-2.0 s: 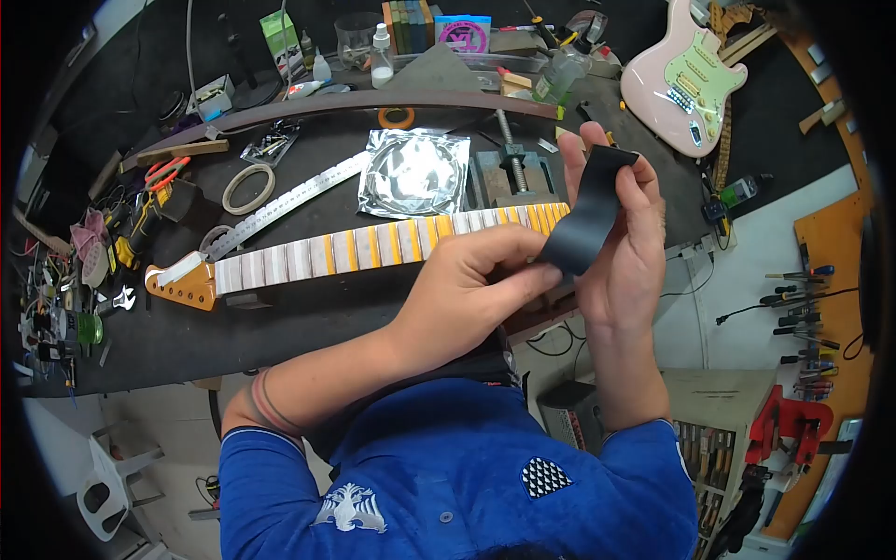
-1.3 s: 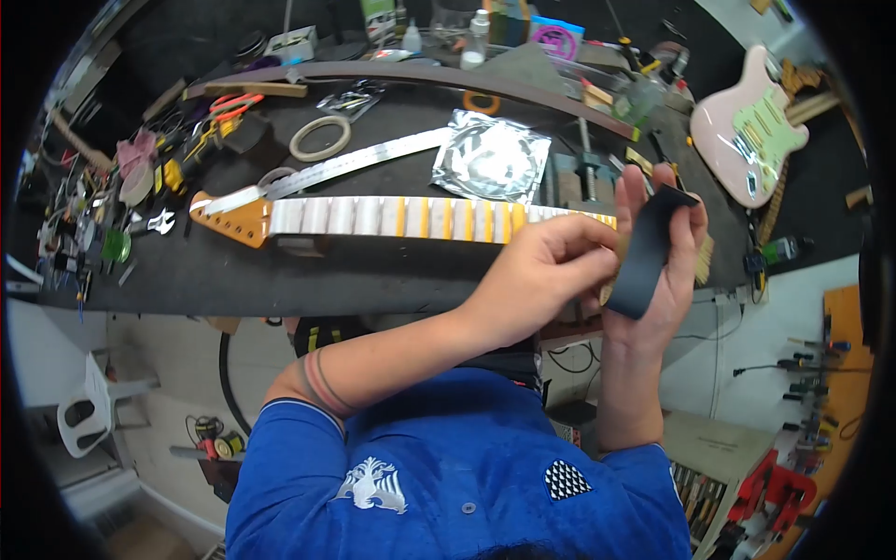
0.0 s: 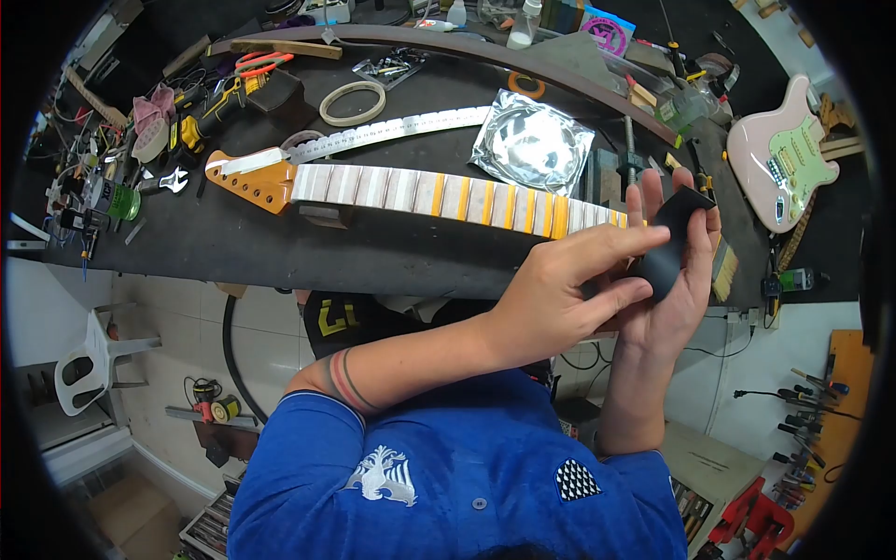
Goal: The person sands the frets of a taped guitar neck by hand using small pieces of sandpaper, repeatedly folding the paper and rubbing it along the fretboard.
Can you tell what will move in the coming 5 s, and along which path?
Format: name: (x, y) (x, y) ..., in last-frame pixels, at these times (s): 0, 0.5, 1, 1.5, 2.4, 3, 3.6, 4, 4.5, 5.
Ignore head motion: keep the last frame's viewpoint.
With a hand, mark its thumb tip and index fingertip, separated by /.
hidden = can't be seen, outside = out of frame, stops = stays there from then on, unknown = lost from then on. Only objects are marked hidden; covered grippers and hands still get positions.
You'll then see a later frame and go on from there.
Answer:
black sandpaper piece: (668, 245) (670, 235) (670, 242) (657, 234) (629, 251) (625, 264) (620, 256) (604, 231) hidden hidden
left hand: (636, 295)/(657, 242) (627, 283)/(652, 274) (636, 276)/(647, 232) (626, 271)/(643, 242) (598, 247)/(600, 238) (603, 247)/(602, 238) (596, 256)/(602, 241) (585, 263)/(580, 253) (557, 386)/(554, 377) (546, 385)/(543, 377)
right hand: (707, 221)/(696, 188) (694, 223)/(683, 190) (697, 234)/(698, 213) (674, 230)/(680, 210) (625, 269)/(650, 238) (609, 275)/(642, 245) (598, 267)/(616, 236) (604, 241)/(613, 233) (515, 208)/(502, 186) (523, 213)/(503, 190)

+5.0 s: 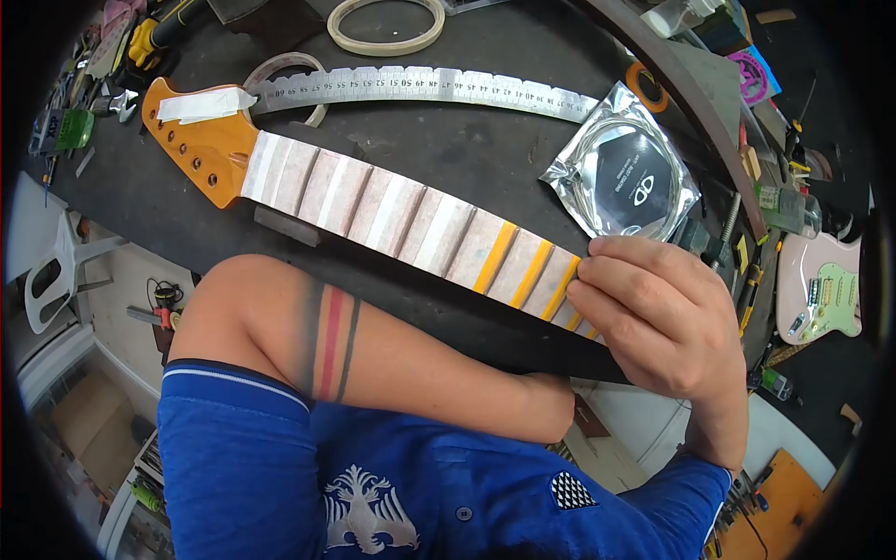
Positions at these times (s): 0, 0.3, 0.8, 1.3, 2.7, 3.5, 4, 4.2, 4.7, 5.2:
left hand: (522, 425)/(521, 414) (526, 425)/(524, 413) (527, 421)/(525, 409) (525, 418)/(524, 406) (527, 418)/(527, 405) (525, 418)/(526, 404) (521, 416)/(523, 402) (526, 417)/(526, 403) (531, 416)/(531, 403) (540, 447)/(546, 433)
right hand: (600, 323)/(592, 287) (592, 316)/(583, 290) (586, 324)/(576, 309) (592, 338)/(579, 312) (600, 313)/(583, 282) (579, 334)/(564, 313) (601, 310)/(585, 279) (598, 323)/(580, 294) (590, 317)/(582, 290) (671, 280)/(669, 255)

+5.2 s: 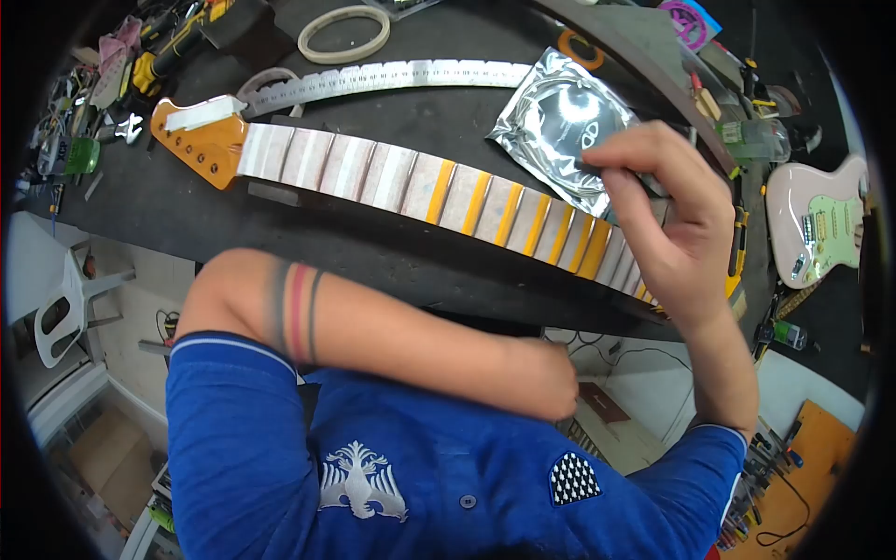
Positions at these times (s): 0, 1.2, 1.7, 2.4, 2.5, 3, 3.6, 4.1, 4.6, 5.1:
black sandpaper piece: (647, 182) (605, 364) (588, 374) (599, 366) (592, 362) (614, 331) (548, 207) hidden hidden hidden
left hand: (542, 412)/(547, 398) (553, 363)/(562, 358) (551, 363)/(556, 357) (568, 359)/(564, 356) (566, 356)/(560, 353) (583, 336)/(603, 313) (569, 386)/(565, 377) (563, 388)/(562, 380) (568, 394)/(569, 389) (565, 390)/(563, 383)
right hand: (608, 184)/(595, 157) (577, 364)/(586, 338) (553, 377)/(574, 358) (579, 367)/(592, 358) (575, 365)/(589, 352) (606, 327)/(615, 317) (574, 253)/(560, 226) (573, 247)/(558, 226) (573, 256)/(547, 237) (570, 280)/(546, 249)

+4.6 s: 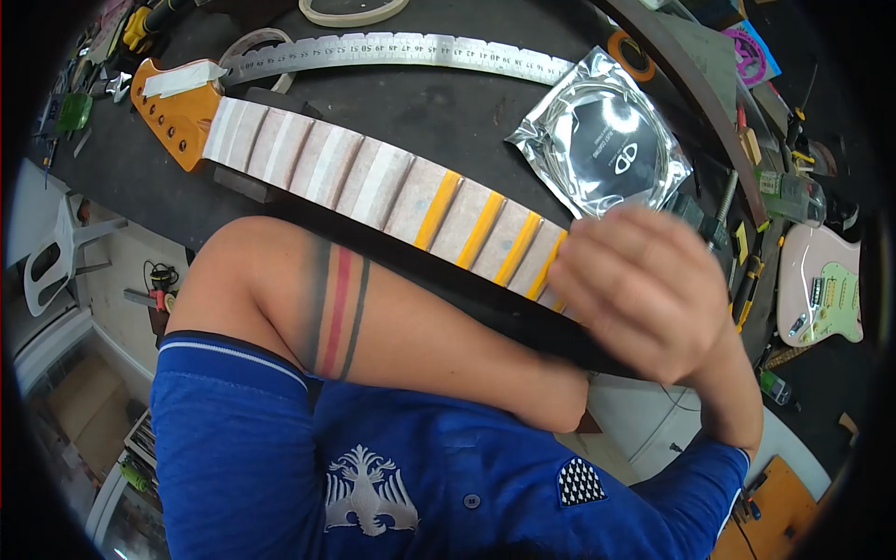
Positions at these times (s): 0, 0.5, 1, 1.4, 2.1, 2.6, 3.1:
right hand: (583, 306)/(558, 283) (573, 329)/(554, 294) (580, 322)/(560, 281) (580, 320)/(557, 284) (591, 306)/(566, 263) (573, 327)/(556, 301) (573, 317)/(558, 287)

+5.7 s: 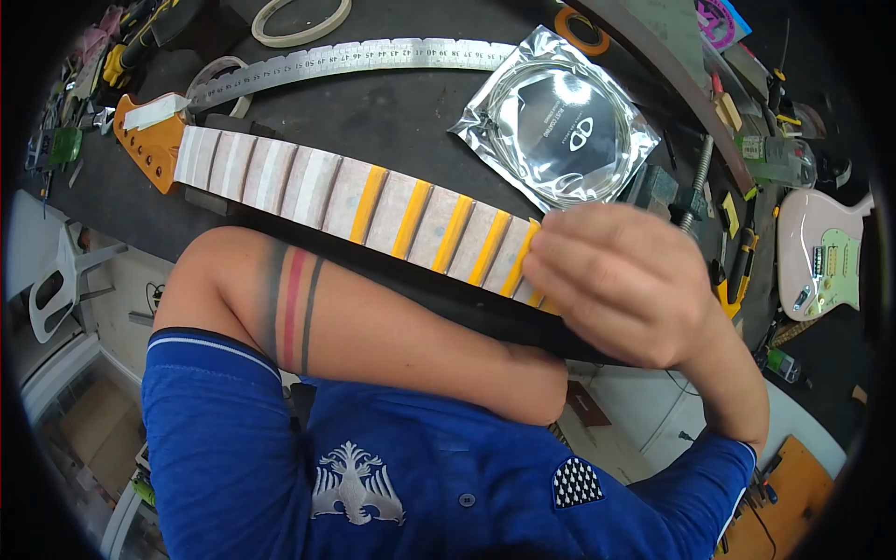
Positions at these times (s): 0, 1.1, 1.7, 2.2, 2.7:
black sandpaper piece: hidden hidden hidden (665, 179) (632, 330)
left hand: (530, 410)/(528, 399) (527, 410)/(526, 397) (527, 408)/(523, 395) outside (565, 502)/(590, 506)
right hand: (566, 284)/(559, 249) (557, 300)/(535, 273) (557, 297)/(529, 284) (680, 175)/(657, 155) (660, 317)/(635, 285)

